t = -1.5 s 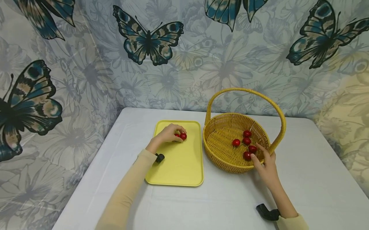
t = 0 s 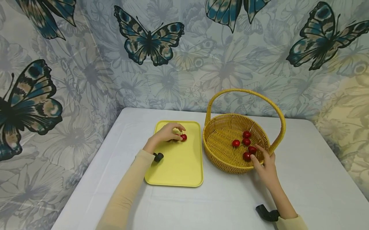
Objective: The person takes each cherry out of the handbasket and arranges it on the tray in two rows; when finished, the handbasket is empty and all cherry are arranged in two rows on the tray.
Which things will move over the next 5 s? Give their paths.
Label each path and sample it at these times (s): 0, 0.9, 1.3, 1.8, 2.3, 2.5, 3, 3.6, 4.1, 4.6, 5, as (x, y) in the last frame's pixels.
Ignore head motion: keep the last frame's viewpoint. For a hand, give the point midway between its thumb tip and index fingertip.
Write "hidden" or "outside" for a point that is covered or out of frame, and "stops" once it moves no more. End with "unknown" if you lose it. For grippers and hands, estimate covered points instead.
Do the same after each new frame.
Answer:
red cherry: (236, 144) (236, 144) (236, 144) (236, 144) (236, 144) (236, 144) (236, 144) (236, 144) (236, 143) (241, 140) (245, 136)
left hand: (189, 135) (200, 131) (211, 131) (231, 131) (244, 136) (243, 138) (246, 140) (244, 144) (244, 145) (248, 142) (251, 138)

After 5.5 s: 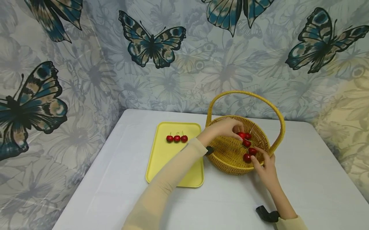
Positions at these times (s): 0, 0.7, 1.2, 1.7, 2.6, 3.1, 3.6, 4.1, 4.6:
red cherry: (242, 136) (230, 136) (218, 136) (201, 135) (190, 136) stops
left hand: (248, 138) (237, 138) (227, 137) (208, 136) (196, 137) stops

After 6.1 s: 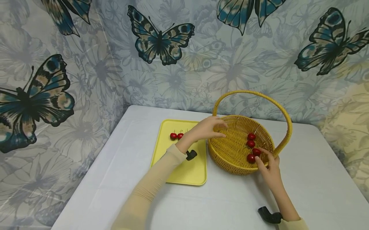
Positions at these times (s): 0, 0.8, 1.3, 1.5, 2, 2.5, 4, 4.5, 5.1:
left hand: (233, 133) (251, 130) (261, 135) (262, 137) (257, 137) (257, 140) (262, 135) (261, 134) (254, 138)

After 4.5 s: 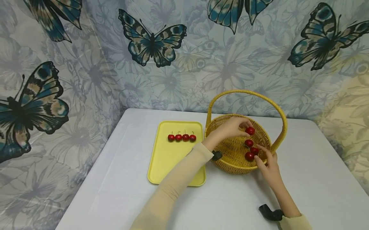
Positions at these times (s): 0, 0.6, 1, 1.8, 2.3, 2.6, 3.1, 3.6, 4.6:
red cherry: (250, 131) (243, 133) (231, 134) (193, 140) (176, 143) (170, 147) (166, 148) (166, 153) (168, 152)
left hand: (257, 132) (249, 136) (239, 135) (200, 141) (183, 144) (177, 147) (173, 149) (174, 154) (173, 153)

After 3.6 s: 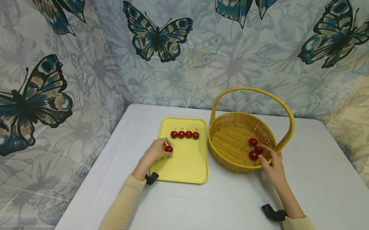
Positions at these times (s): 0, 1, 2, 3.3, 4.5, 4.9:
left hand: (177, 151) (176, 150) (175, 150) (221, 148) (265, 140) (266, 141)

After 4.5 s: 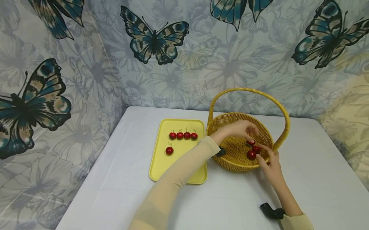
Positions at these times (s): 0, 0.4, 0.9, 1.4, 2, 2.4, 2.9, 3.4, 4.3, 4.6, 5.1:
red cherry: (251, 142) (251, 142) (251, 142) (250, 141) (251, 141) (250, 141) (249, 137) (253, 133) (253, 133) (249, 134) (240, 136)
left hand: (261, 139) (263, 140) (266, 144) (259, 142) (259, 143) (258, 143) (257, 139) (262, 136) (262, 134) (257, 136) (249, 136)

